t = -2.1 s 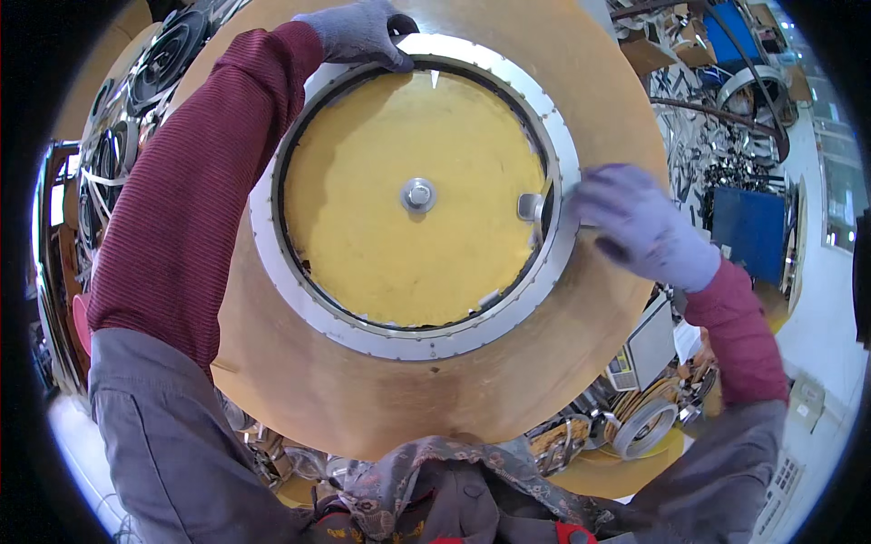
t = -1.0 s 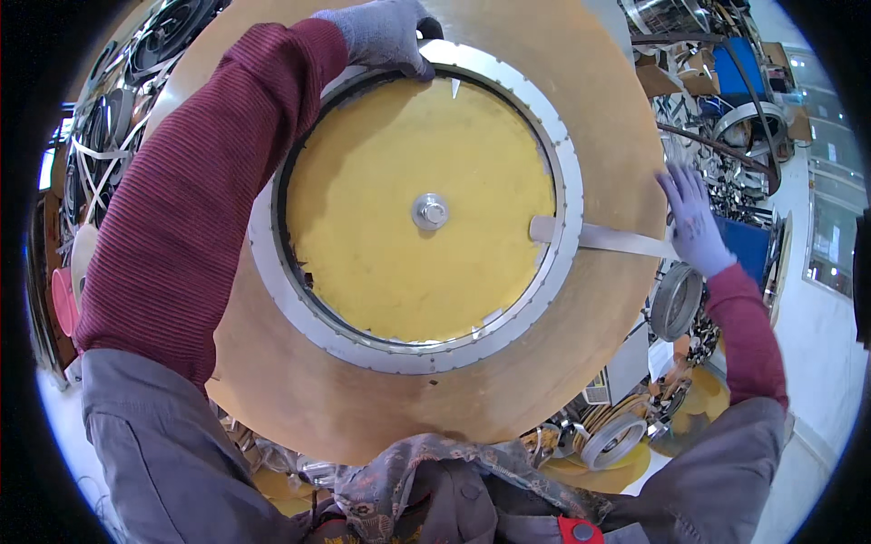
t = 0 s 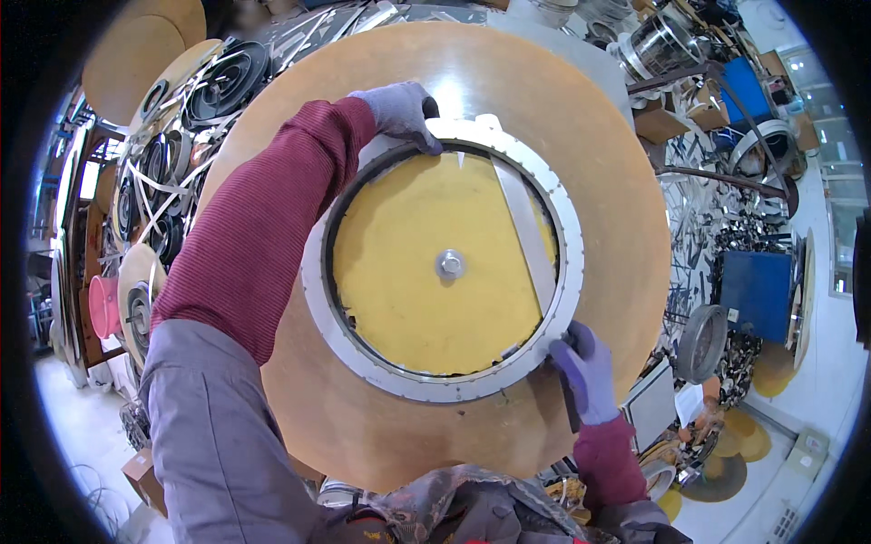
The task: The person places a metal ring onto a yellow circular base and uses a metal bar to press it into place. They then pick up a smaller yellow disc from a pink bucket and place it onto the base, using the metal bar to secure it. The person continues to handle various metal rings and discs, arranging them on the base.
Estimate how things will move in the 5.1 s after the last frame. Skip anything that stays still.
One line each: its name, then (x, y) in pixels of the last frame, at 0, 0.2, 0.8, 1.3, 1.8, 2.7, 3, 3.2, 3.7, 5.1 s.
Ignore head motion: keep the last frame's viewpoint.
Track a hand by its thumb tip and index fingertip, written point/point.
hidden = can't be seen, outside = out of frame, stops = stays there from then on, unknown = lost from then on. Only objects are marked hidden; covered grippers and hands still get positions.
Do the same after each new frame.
coiled metal strip ring: (442, 261) (448, 259) (223, 444) (311, 438) (332, 469) (619, 485) (662, 441) (658, 423) (651, 410) (653, 411)
long flat metal bar: (531, 252) (535, 231) (226, 524) (326, 519) (575, 373) stops
left hand: (432, 151)/(428, 130) (428, 142)/(426, 116) (111, 325)/(109, 296) (230, 478)/(238, 462) (264, 515)/(257, 492) (572, 506)/(569, 480) (630, 447)/(621, 441) (630, 432)/(621, 427) (626, 424)/(614, 420) (536, 447)/(538, 433)
right hand: (553, 344)/(562, 321) (553, 333)/(570, 314) (396, 526)/(388, 523) (433, 519)/(427, 490) (499, 399)/(521, 373) (645, 462)/(651, 451) (667, 449)/(670, 444) (661, 436)/(666, 430) (657, 424)/(665, 418) (616, 495)/(620, 492)

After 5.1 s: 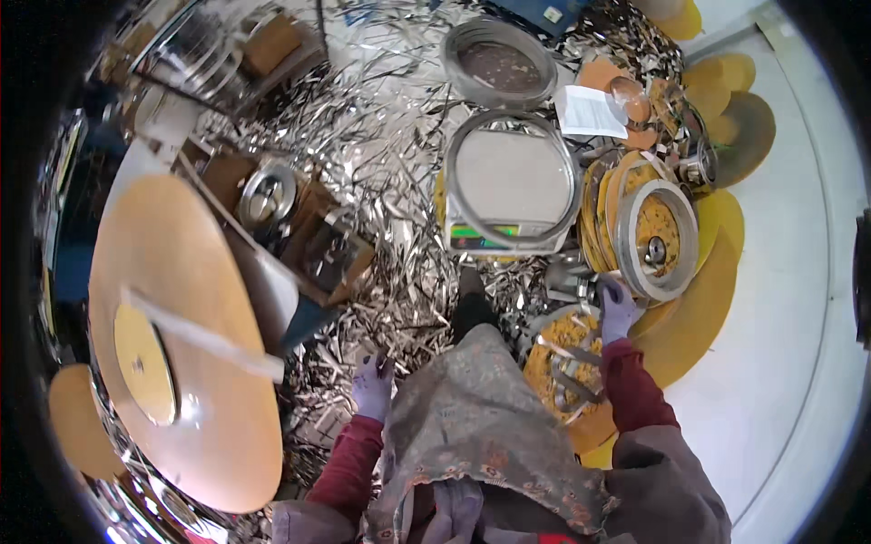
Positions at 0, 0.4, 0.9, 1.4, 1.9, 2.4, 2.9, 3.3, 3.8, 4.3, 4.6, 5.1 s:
coiled metal strip ring: (512, 180) (510, 182) (505, 182) (237, 372) (208, 429) (183, 427) (173, 415) (168, 412) stops
short scrap metal strip: hidden hidden hidden (143, 268) (133, 352) (133, 354) (142, 346) (142, 346) (145, 342) (134, 328) (133, 326) (134, 333)
left hand: (391, 366)/(380, 353) (457, 183)/(427, 170) (433, 198)/(413, 191) (204, 421)/(192, 421) (207, 465)/(202, 467) (166, 425)/(153, 416) (169, 419)/(156, 402) (167, 417)/(154, 400) (170, 408)/(157, 396) (167, 403)/(155, 390) (169, 395)/(156, 385) (161, 389)/(153, 382)
right hand: (603, 294)/(606, 285) (561, 192)/(583, 182) (574, 185)/(584, 173) (313, 266)/(319, 227) (221, 365)/(218, 341) (184, 358)/(168, 337) (188, 355)/(171, 351) (183, 364)/(166, 349) (176, 366)/(164, 370) (168, 370)/(157, 363) (162, 371)/(157, 359) (160, 371)/(157, 361)

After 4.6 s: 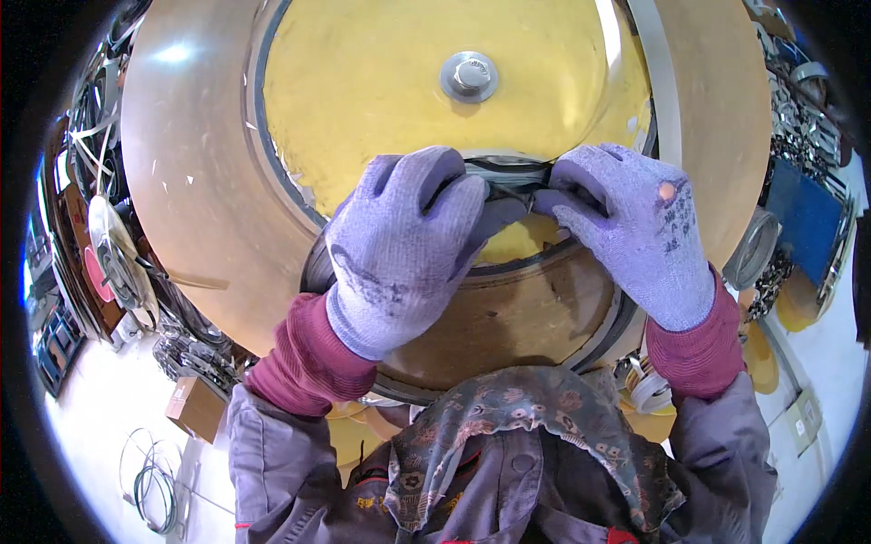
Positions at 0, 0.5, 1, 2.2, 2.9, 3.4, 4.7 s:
coiled metal strip ring: (470, 279) (445, 288) (475, 346) (476, 409) (478, 361) (494, 353) (513, 401)
short scrap metal strip: (612, 61) (598, 69) (482, 57) (549, 232) (643, 351) (653, 368) (743, 283)
left hand: (473, 223)/(476, 183) (474, 199)/(485, 176) (451, 242)/(492, 194) (518, 231)/(523, 129) (372, 286)/(298, 221) (393, 275)/(371, 229) (586, 260)/(645, 233)
right hand: (550, 203)/(575, 182) (535, 186)/(565, 178) (524, 188)/(532, 161) (563, 231)/(571, 225) (768, 352)/(773, 349) (706, 484)/(712, 482) (804, 291)/(793, 279)

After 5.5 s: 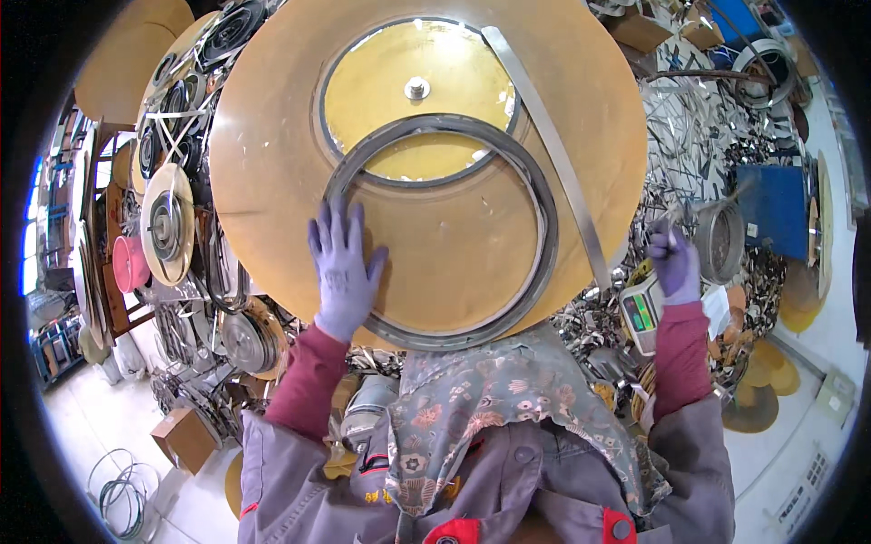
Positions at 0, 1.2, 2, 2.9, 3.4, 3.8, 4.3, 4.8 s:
coiled metal strip ring: (440, 233) (728, 324) (748, 243) (735, 237) hidden hidden hidden hidden
long flat metal bar: (555, 150) (555, 150) (555, 150) (555, 150) (562, 131) (639, 130) (177, 243) (212, 218)
long thin metal strip: hidden hidden hidden hidden hidden (150, 284) (154, 290) (140, 236)
left hand: (377, 249)/(357, 204) (577, 234)/(586, 195) (632, 203)/(604, 190) (498, 312)/(471, 296) (204, 338)/(196, 339) (193, 277)/(187, 275) (176, 294)/(174, 294) (158, 235)/(159, 238)
right hand: (672, 230)/(661, 222) (656, 372)/(664, 366) (717, 254)/(722, 248) (694, 213)/(704, 205) (601, 238)/(611, 216) (581, 264)/(597, 245) (233, 254)/(210, 239) (233, 237)/(238, 208)

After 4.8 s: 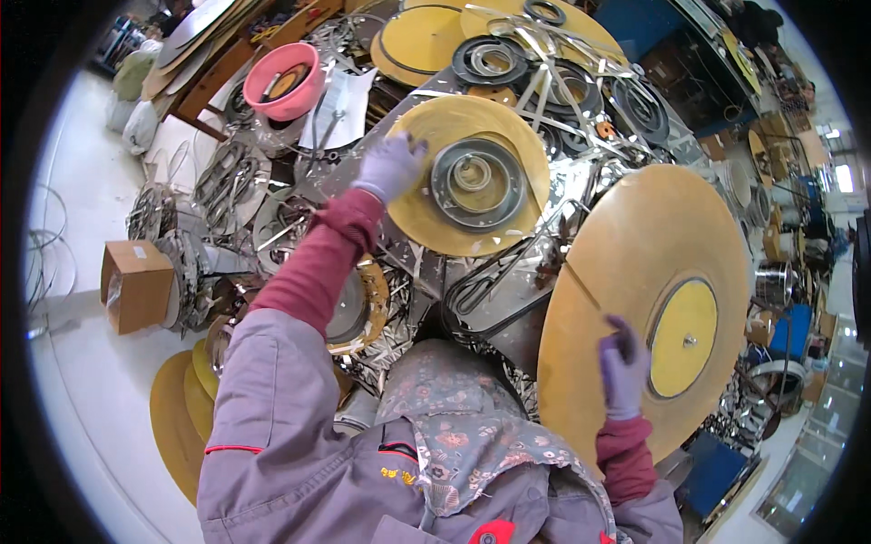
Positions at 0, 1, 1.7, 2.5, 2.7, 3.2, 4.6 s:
long flat metal bar: (592, 296) (759, 275) (744, 435) (780, 271) (793, 293) (715, 371) (754, 249)
long thin metal strip: (442, 136) (678, 244) stops
left hand: (424, 145)/(405, 139) (616, 363)/(633, 340) (623, 293)/(639, 281) (597, 354)/(613, 332) (594, 354)/(615, 333) (646, 326)/(652, 298) (604, 383)/(622, 370)
right hand: (604, 342)/(612, 319) (702, 275)/(700, 263) (712, 409)/(714, 404) (727, 279)/(725, 270) (745, 293)/(744, 291) (672, 415)/(681, 410) (705, 264)/(699, 251)

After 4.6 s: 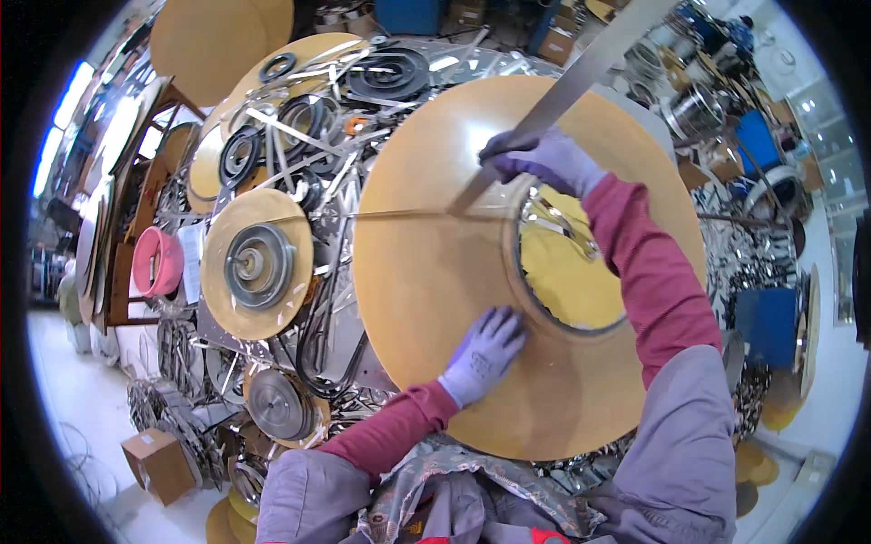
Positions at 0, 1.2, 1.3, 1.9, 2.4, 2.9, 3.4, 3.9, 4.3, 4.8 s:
long flat metal bar: (565, 92) (794, 252) (792, 255) outside outside (687, 190) (613, 197) (763, 375) (746, 395) (619, 142)
long thin metal strip: (408, 214) (495, 172) (508, 176) (479, 203) (452, 228) (433, 234) (450, 227) (519, 151) (538, 180) (538, 180)
left hand: (512, 359)/(524, 334) (433, 185)/(446, 170) (434, 183)/(448, 169) (411, 205)/(414, 166) (400, 267)/(386, 212) (294, 229)/(288, 202) (384, 164)/(376, 141) (660, 143)/(652, 137) (693, 377)/(703, 371) (484, 339)/(465, 308)
right hand: (507, 164)/(494, 156) (738, 222)/(735, 214) (719, 215)/(714, 200) outside (564, 101)/(552, 99) (672, 257)/(669, 254) (646, 226)/(644, 211) (736, 405)/(740, 400) (766, 384)/(777, 370) (544, 228)/(529, 216)

